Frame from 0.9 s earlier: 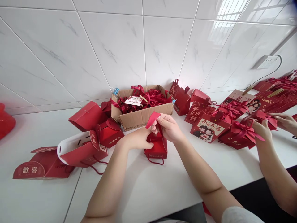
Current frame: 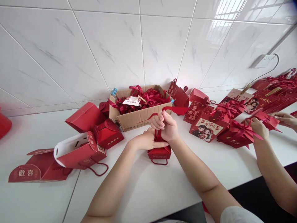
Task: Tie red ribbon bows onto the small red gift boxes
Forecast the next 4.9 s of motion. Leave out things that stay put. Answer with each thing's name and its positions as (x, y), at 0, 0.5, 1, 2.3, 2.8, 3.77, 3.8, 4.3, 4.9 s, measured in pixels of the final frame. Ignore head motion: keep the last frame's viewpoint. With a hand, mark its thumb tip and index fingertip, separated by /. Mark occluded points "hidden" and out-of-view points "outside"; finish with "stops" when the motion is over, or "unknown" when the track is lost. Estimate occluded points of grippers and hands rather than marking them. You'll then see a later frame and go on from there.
small red gift box with cord handle: (159, 149) (156, 149) (157, 148) (158, 157) (165, 155) (149, 156) (148, 156) (140, 152) (143, 154)
red satin ribbon: (166, 111) (163, 116) (155, 120) (174, 111) (178, 111) (159, 125) (158, 124) (151, 120) (146, 120)
left hand: (167, 144)/(159, 136) (163, 148)/(166, 138) (167, 150)/(162, 134) (176, 143)/(172, 138) (173, 135)/(173, 143) (153, 126)/(159, 125) (151, 125)/(158, 124) (149, 122)/(153, 120) (152, 124)/(151, 128)
right hand: (162, 110)/(163, 122) (161, 114)/(162, 126) (157, 117)/(156, 126) (172, 110)/(162, 109) (174, 117)/(162, 118) (157, 149)/(152, 135) (156, 150)/(152, 138) (149, 148)/(141, 139) (151, 154)/(145, 138)

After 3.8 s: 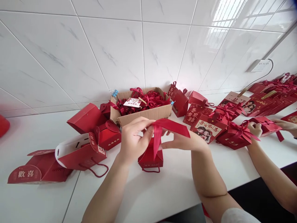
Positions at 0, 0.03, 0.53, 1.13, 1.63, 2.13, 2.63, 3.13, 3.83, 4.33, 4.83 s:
small red gift box with cord handle: (151, 155) (149, 155) (141, 152) (144, 154) (150, 152) (149, 153) (147, 153) (147, 152) (149, 152) (149, 151) (149, 149)
red satin ribbon: (160, 126) (159, 125) (152, 121) (148, 121) (150, 123) (153, 122) (149, 119) (153, 121) (150, 120) stops
left hand: (154, 126)/(160, 125) (153, 126)/(159, 124) (150, 122)/(155, 121) (154, 125)/(152, 129) (157, 126)/(158, 124) (158, 125)/(158, 128) (151, 122)/(150, 121) (151, 125)/(148, 122) (149, 128)/(150, 117) (141, 119)/(145, 117) (148, 138)/(150, 141)
right hand: (158, 149)/(154, 135) (157, 151)/(153, 138) (150, 149)/(142, 140) (152, 154)/(146, 139) (157, 156)/(155, 146) (156, 160)/(153, 148) (150, 128)/(149, 133) (149, 127)/(150, 130) (151, 121)/(149, 130) (153, 119)/(147, 128) (154, 118)/(151, 128)

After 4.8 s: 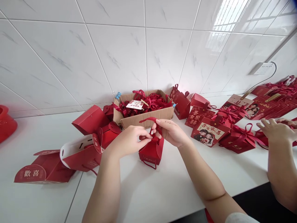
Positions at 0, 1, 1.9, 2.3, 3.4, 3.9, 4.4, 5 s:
small red gift box with cord handle: (152, 151) (151, 150) (156, 145) (156, 141) (157, 148) (160, 152) (158, 154) (156, 154)
red satin ribbon: (152, 123) (151, 127) (153, 137) (154, 134) (162, 144) (162, 144) (161, 147) (161, 148)
left hand: (150, 140)/(152, 143) (133, 119)/(129, 129) (121, 120)/(121, 125) (115, 116)/(116, 121) (138, 128)/(137, 123) (154, 142)/(151, 146) (152, 148)/(148, 150) (151, 147)/(147, 150)
right hand: (156, 120)/(154, 130) (161, 133)/(164, 141) (175, 144)/(182, 153) (268, 126)/(258, 125) (175, 133)/(172, 128) (161, 141)/(165, 144) (162, 145)/(166, 146) (172, 148)/(170, 150)

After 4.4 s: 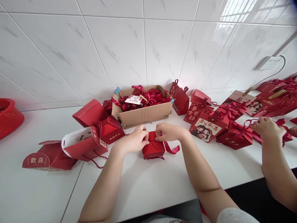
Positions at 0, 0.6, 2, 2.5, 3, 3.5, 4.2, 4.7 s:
small red gift box with cord handle: (153, 147) (151, 147) (157, 149) stops
red satin ribbon: (156, 141) (156, 141) (162, 134) (162, 132) (161, 134) (160, 132) stops
left hand: (148, 141)/(144, 143) (147, 141)/(142, 143) (153, 139)/(151, 143) (155, 139)/(154, 139) (163, 129)/(162, 131) (161, 127)/(159, 127) (153, 135)/(152, 138) (155, 134)/(153, 137)
right hand: (158, 139)/(161, 140) (168, 142)/(165, 144) (162, 134)/(159, 130) (162, 134)/(160, 128) (159, 138)/(158, 134) (162, 134)/(163, 130) (162, 135)/(164, 137) (160, 135)/(159, 136)

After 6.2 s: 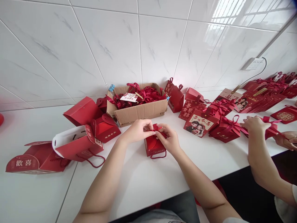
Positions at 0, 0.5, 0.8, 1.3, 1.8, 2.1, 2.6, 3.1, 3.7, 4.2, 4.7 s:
left hand: (156, 132)/(152, 132) (156, 131)/(154, 129) (157, 129)/(157, 127) (159, 133)/(154, 137) (157, 131)/(154, 137) (157, 133)/(153, 136) (157, 132)/(155, 134) (154, 132)/(155, 137) (155, 133)/(152, 137) (149, 138)/(147, 139) (149, 137)/(148, 137)
right hand: (156, 133)/(156, 128) (158, 129)/(157, 133) (158, 128)/(157, 133) (159, 127)/(156, 133) (159, 127)/(157, 133) (160, 126)/(158, 134) (160, 126)/(158, 134) (158, 127)/(156, 132) (158, 128)/(157, 134) (159, 128)/(159, 135) (166, 128)/(163, 127)

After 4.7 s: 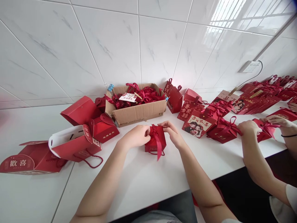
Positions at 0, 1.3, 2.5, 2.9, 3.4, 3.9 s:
left hand: (147, 137)/(147, 137) (151, 130)/(155, 133) (147, 129)/(149, 130) (148, 131)/(150, 131) (153, 134)/(156, 134) (150, 130)/(152, 133)
right hand: (165, 129)/(162, 127) (161, 134)/(155, 135) (166, 136)/(157, 141) (166, 134)/(160, 138) (162, 135)/(159, 131) (166, 132)/(163, 133)

